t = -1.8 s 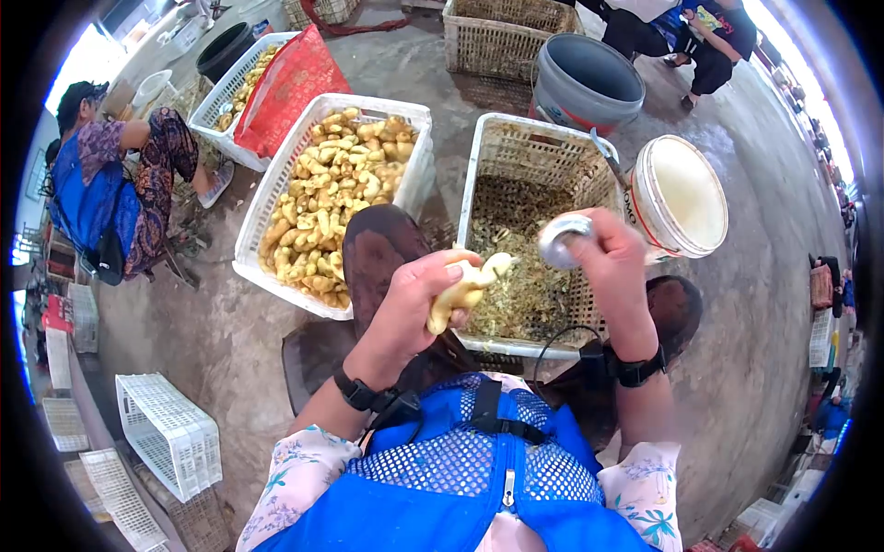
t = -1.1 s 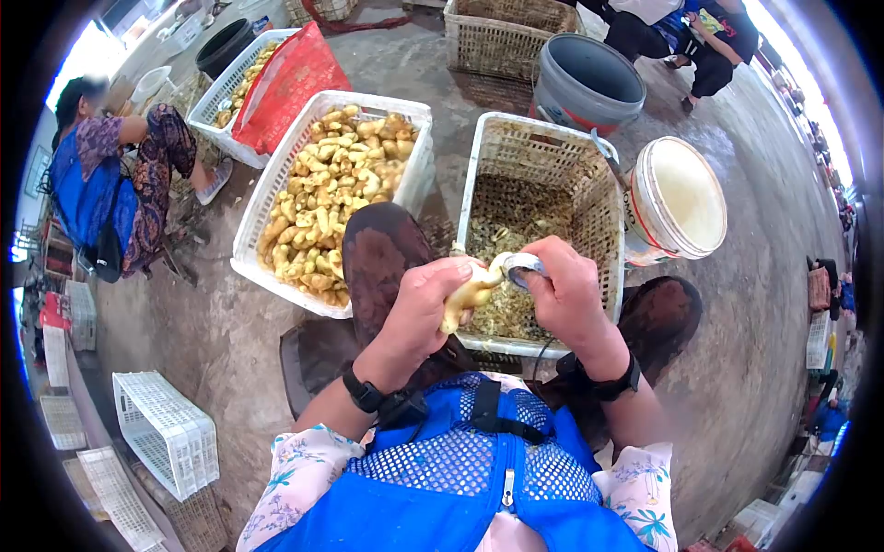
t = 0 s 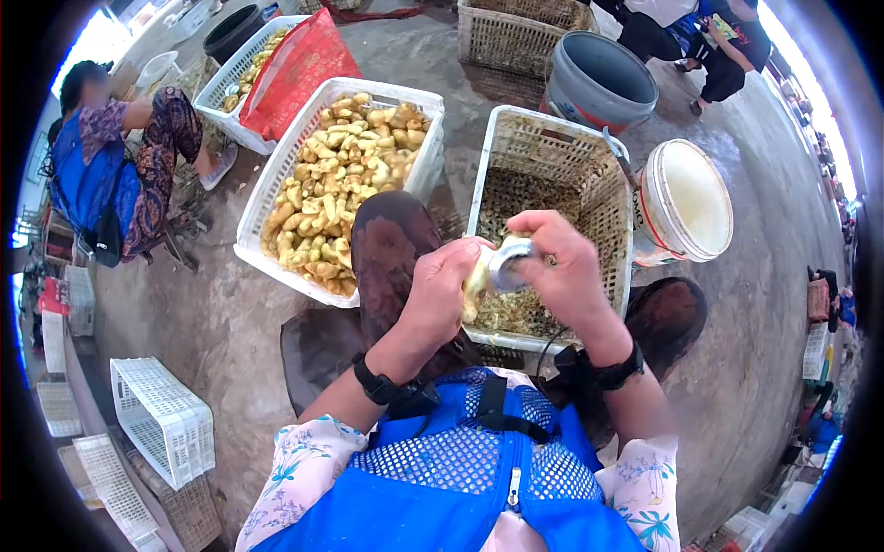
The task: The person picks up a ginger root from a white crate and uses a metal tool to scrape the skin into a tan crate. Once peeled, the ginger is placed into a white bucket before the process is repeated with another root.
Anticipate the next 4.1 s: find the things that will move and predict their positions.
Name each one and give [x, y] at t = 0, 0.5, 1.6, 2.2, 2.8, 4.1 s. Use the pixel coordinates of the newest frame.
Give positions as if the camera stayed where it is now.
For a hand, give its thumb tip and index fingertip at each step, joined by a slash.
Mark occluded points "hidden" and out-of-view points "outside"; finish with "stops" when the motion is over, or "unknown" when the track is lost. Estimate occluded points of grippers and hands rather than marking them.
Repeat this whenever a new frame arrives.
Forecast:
pale yellow ginger root: [478, 279] [476, 278] [492, 278] [492, 296] [492, 274] [485, 285]
ring-shaped metal scraper: [512, 264] [514, 261] [565, 219] [534, 279] [529, 284] [552, 246]
left hand: [472, 248]/[493, 250] [469, 246]/[489, 249] [495, 280]/[492, 263] [497, 260]/[526, 278] [496, 301]/[507, 268] [477, 309]/[486, 271]
right hand: [518, 264]/[522, 253] [526, 254]/[532, 248] [565, 214]/[555, 198] [532, 275]/[532, 257] [539, 275]/[543, 264] [555, 245]/[551, 234]

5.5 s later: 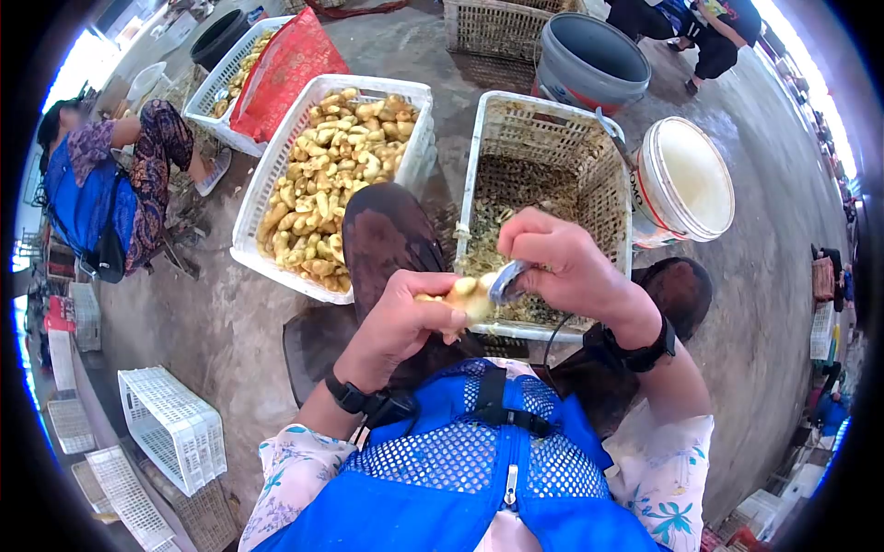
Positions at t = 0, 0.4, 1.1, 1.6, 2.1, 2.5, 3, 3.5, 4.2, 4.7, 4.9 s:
pale yellow ginger root: [468, 297] [464, 286] [473, 297] [463, 291] [449, 282] [448, 294] [449, 288] [468, 284] [483, 304] [478, 292] [481, 288]
ring-shaped metal scraper: [510, 280] [513, 254] [513, 251] [495, 284] [538, 233] [553, 211] [512, 252] [513, 262] [530, 270] [523, 284] [536, 256]
left hand: [466, 314]/[482, 295] [452, 292]/[478, 273] [474, 330]/[476, 275] [472, 321]/[477, 267] [451, 295]/[468, 273] [430, 268]/[483, 278] [431, 258]/[482, 292] [476, 303]/[470, 255] [476, 331]/[501, 303] [487, 326]/[489, 271] [481, 320]/[481, 271]
right hand: [518, 276]/[519, 264] [516, 255]/[514, 243] [518, 243]/[522, 236] [501, 285]/[506, 270] [524, 243]/[525, 230] [548, 211]/[547, 204] [516, 248]/[513, 232] [511, 261]/[507, 243] [522, 270]/[511, 254] [529, 277]/[523, 261] [535, 260]/[537, 245]

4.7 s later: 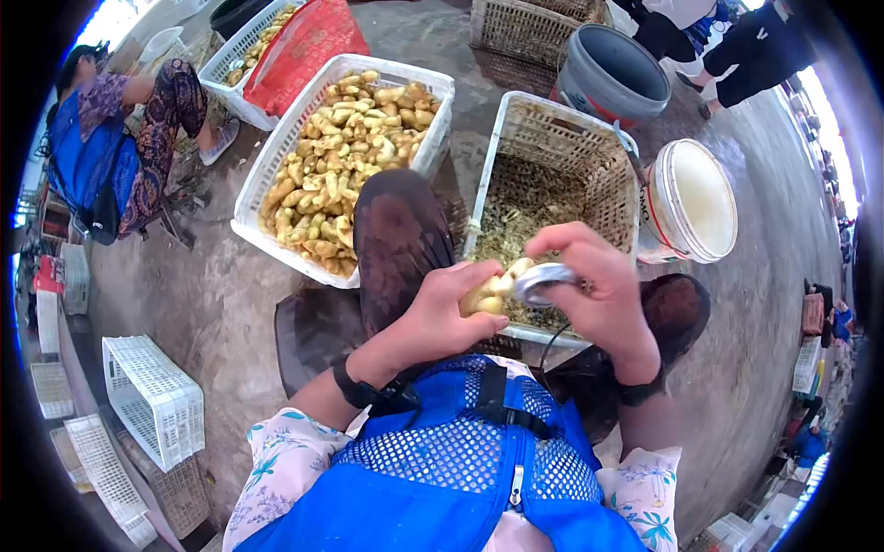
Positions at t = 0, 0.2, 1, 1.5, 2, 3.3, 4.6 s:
pale yellow ginger root: [495, 288] [497, 284] [492, 284] [490, 280] [492, 281] [571, 138] [578, 145]
ring-shaped metal scraper: [543, 284] [555, 258] [548, 262] [586, 238] [566, 254] [595, 169] hidden
curved knife with dark handle: [631, 156] [631, 156] [631, 156] [631, 156] [631, 156] [631, 156] [611, 166]
left hand: [500, 324]/[507, 268] [493, 316]/[498, 268] [504, 319]/[506, 269] [480, 307]/[504, 275] [495, 320]/[502, 268] [579, 142]/[578, 136] [589, 165]/[587, 151]
right hand: [551, 279]/[548, 262] [555, 262]/[559, 247] [552, 258]/[551, 245] [584, 231]/[590, 240] [571, 243]/[580, 256] [593, 183]/[595, 167] [616, 178]/[616, 167]

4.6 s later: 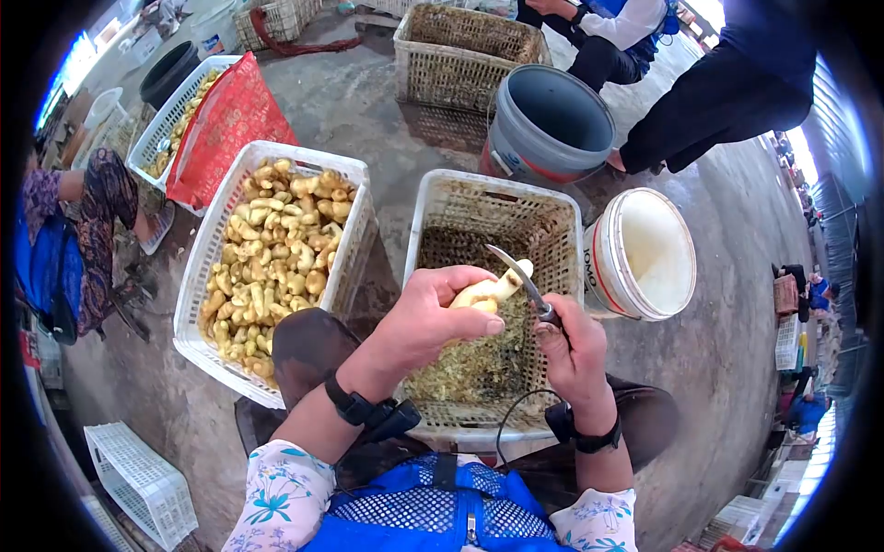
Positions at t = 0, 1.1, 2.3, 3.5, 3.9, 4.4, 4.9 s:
pale yellow ginger root: [490, 290] [485, 298] [483, 306] [491, 312] stops
curved knife with dark handle: [536, 297] [532, 325] [567, 307] [533, 319] [531, 330] [538, 340] [536, 326]
left hand: [501, 322]/[504, 289] [497, 330]/[503, 304] [490, 323]/[509, 294] [496, 343]/[509, 302] [496, 349]/[511, 310] [503, 347]/[507, 310] [504, 346]/[507, 316]
right hand: [538, 322]/[541, 302] [532, 342]/[541, 320] [556, 333]/[546, 310] [535, 342]/[528, 323] [534, 352]/[515, 344] [538, 357]/[547, 336] [538, 344]/[546, 321]

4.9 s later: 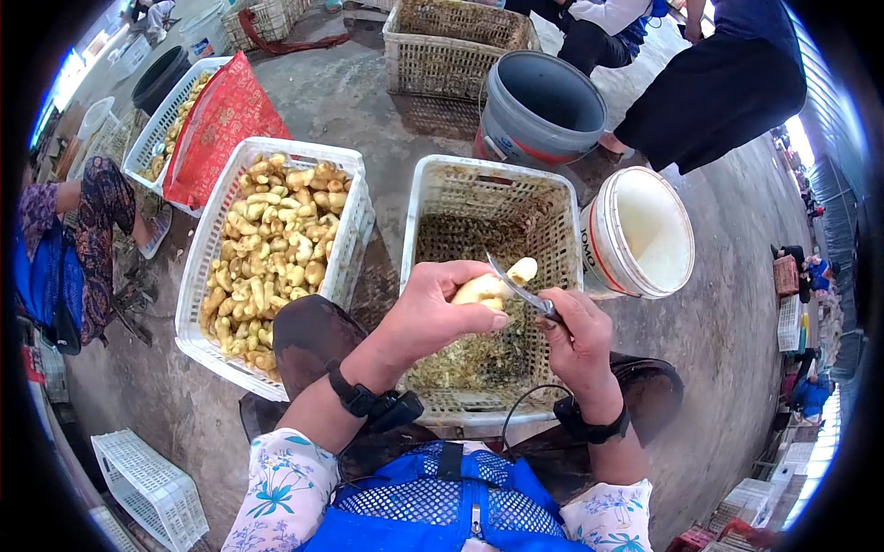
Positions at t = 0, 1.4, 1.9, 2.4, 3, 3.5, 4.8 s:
pale yellow ginger root: [492, 286] [488, 283] [490, 290] [488, 287] [482, 276] [481, 265] [483, 283]
curved knife with dark handle: [536, 301] [550, 308] [540, 295] [532, 301] [557, 314] [547, 312] [561, 290]
left hand: [505, 319]/[506, 289] [501, 311]/[503, 287] [505, 320]/[505, 291] [502, 325]/[503, 284] [495, 310]/[492, 269] [477, 283]/[469, 244] [486, 300]/[505, 283]
right hand: [538, 318]/[545, 294] [551, 331]/[541, 312] [540, 320]/[539, 301] [538, 325]/[524, 315] [560, 340]/[549, 321] [542, 337]/[543, 320] [561, 307]/[575, 283]

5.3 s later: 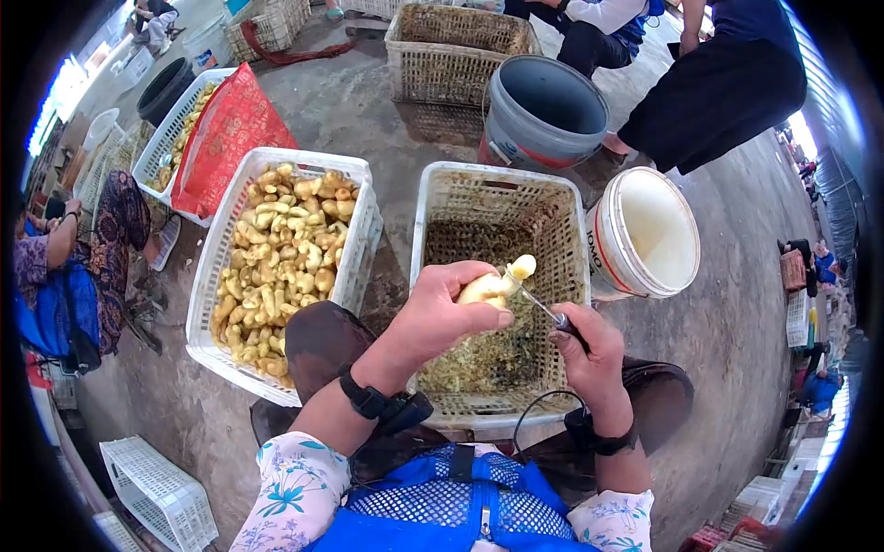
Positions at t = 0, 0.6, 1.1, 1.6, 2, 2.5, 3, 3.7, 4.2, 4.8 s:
pale yellow ginger root: [495, 286] [496, 288] [495, 286] [493, 287] [497, 282] [499, 286] [488, 268] [520, 311] [507, 280] [506, 282]
curved knife with dark handle: [554, 316] [581, 302] [565, 312] [558, 310] [552, 308] [554, 323] [585, 324] [581, 285] [531, 330] [525, 318]
left hand: [508, 314]/[508, 288] [504, 308]/[512, 294] [507, 307]/[514, 294] [503, 307]/[513, 296] [506, 310]/[512, 283] [511, 322]/[512, 279] [488, 295]/[486, 242] [513, 339]/[530, 294] [504, 304]/[503, 266] [494, 305]/[501, 283]
right hand: [551, 334]/[558, 308] [579, 324]/[581, 307] [563, 336]/[566, 316] [559, 333]/[554, 313] [555, 328]/[541, 320] [563, 342]/[535, 340] [581, 344]/[565, 332] [552, 315]/[560, 294] [533, 349]/[538, 333] [530, 334]/[533, 321]

